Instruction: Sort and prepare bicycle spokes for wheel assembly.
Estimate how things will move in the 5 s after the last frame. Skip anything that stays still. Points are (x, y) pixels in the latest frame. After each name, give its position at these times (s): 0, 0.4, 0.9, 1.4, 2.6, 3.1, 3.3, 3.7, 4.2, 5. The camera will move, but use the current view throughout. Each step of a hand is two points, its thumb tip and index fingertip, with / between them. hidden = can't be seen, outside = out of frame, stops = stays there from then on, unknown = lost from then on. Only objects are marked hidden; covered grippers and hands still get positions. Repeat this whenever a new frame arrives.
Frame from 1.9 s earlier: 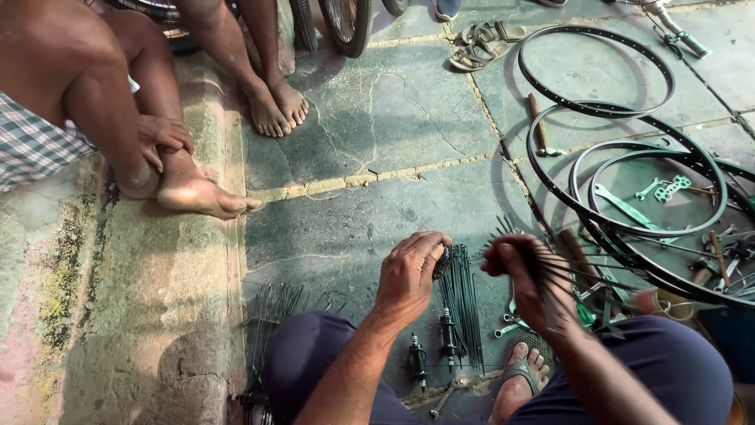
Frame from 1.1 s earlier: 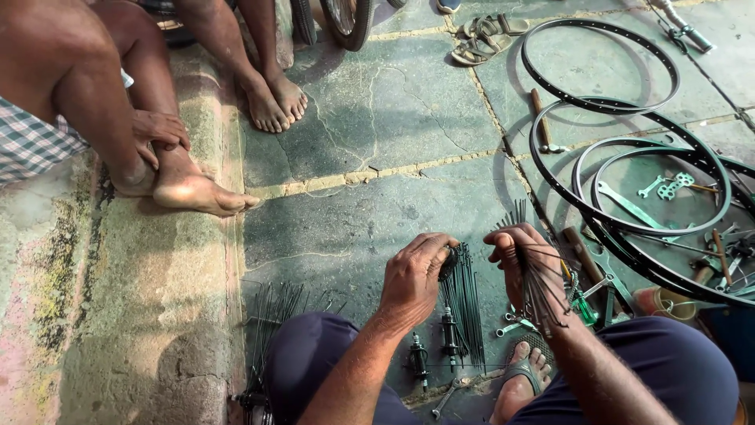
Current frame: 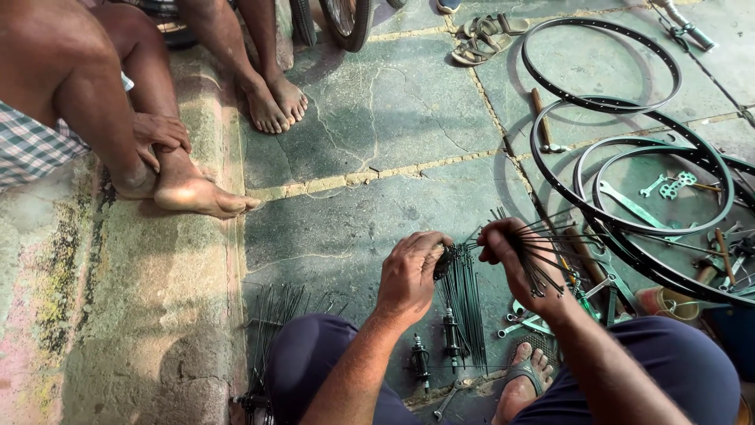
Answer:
black bicycle wheel hub: (442, 262) (444, 264) (443, 265) (449, 267) (444, 273) (445, 274) (446, 277) (440, 270) (427, 272) (426, 267)
bunch of black bicycle spokes: (519, 242) (514, 229) (519, 228) (485, 257) (486, 274) (490, 251) (474, 264) (597, 272) (696, 317) (531, 253)
left hand: (441, 246)/(446, 241) (440, 250)/(447, 241) (441, 252)/(448, 243) (442, 255)/(452, 248) (440, 257)/(449, 252) (438, 260)/(446, 255) (441, 262)/(447, 255) (447, 263)/(448, 255) (455, 268)/(446, 259) (457, 263)/(440, 256)
right hand: (496, 233)/(485, 239) (489, 226)/(479, 224) (500, 224)/(488, 220) (479, 247)/(471, 245) (481, 268)/(472, 256) (470, 248)/(462, 244) (463, 255)/(460, 247) (561, 275)/(557, 263) (633, 284)/(610, 284) (506, 249)/(489, 252)

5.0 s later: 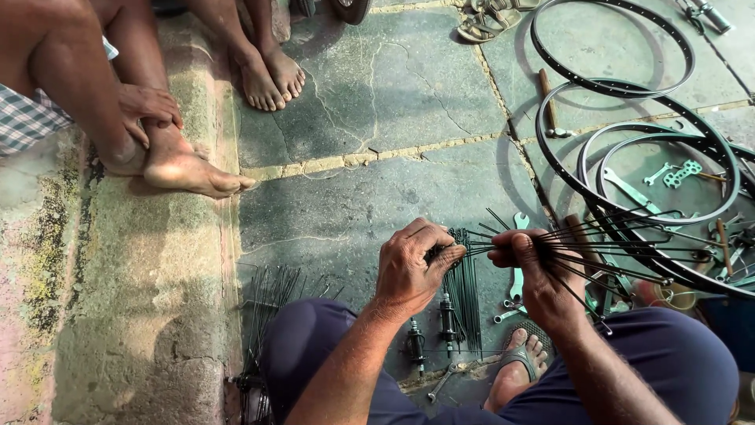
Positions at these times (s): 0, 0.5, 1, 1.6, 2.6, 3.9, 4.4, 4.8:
black bicycle wheel hub: (434, 254) (436, 255) (444, 258) (445, 254) (454, 252) stops
bunch of black bicycle spokes: (545, 244) (533, 246) (517, 243) (580, 266) (548, 229) (542, 220) (515, 243) (532, 207)
right hand: (520, 239)/(501, 241) (509, 239)/(496, 238) (491, 240)/(481, 237) (564, 257)/(546, 247) (520, 229)/(509, 230) (511, 220)/(501, 221) (499, 226)/(493, 222) (510, 208)/(502, 208)

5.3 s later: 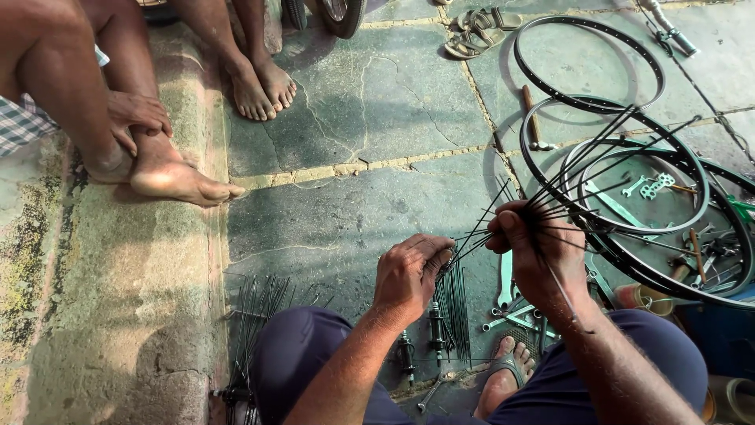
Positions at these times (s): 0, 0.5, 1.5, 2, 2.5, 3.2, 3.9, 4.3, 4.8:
bunch of black bicycle spokes: (531, 214) (516, 227) (746, 357) (656, 281) (547, 241) (530, 255) (520, 227) (506, 260) (511, 234)
right hand: (506, 214)/(497, 217) (489, 229)/(481, 212) (745, 341)/(743, 338) (621, 264)/(605, 259) (521, 233)/(507, 239) (503, 250)/(494, 249) (494, 228)/(487, 229) (471, 248)/(472, 243) (486, 229)/(481, 227)

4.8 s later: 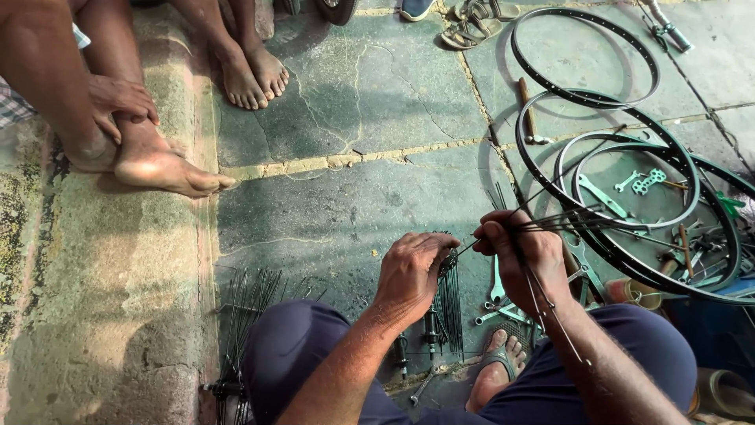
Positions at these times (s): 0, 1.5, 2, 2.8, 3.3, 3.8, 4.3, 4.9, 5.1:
bunch of black bicycle spokes: (516, 231) (505, 240) (514, 250) (512, 257) (486, 255) (507, 243) (508, 238) (482, 264) (514, 275)
left hand: (444, 253)/(454, 243) (439, 252)/(449, 243) (438, 255)/(449, 242) (432, 257)/(447, 245) (433, 264)/(451, 252) (430, 254)/(445, 243) stops
right hand: (490, 225)/(485, 224) (479, 236)/(471, 236) (482, 250)/(477, 242) (486, 241)/(484, 226) (462, 245)/(464, 240) (487, 241)/(482, 234) (489, 230)/(479, 235) (458, 265)/(459, 247) (483, 243)/(480, 235)

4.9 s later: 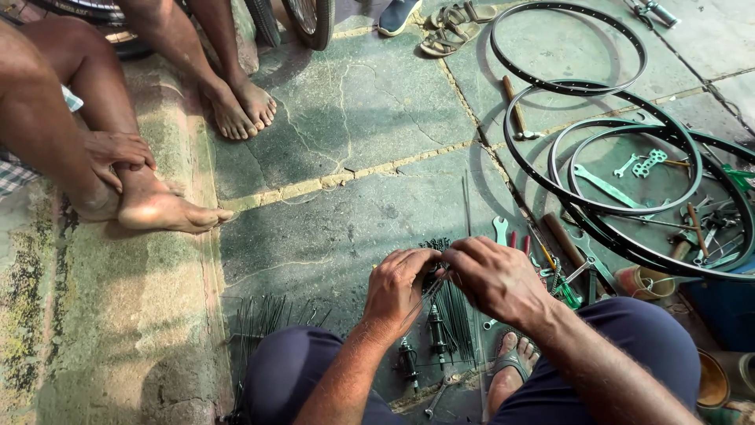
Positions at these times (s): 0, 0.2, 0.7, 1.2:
bunch of black bicycle spokes: (468, 269) (500, 277) (463, 258) (496, 262)
right hand: (445, 273)/(445, 255) (465, 249)/(463, 240) (441, 265)/(438, 276) (467, 255)/(455, 264)

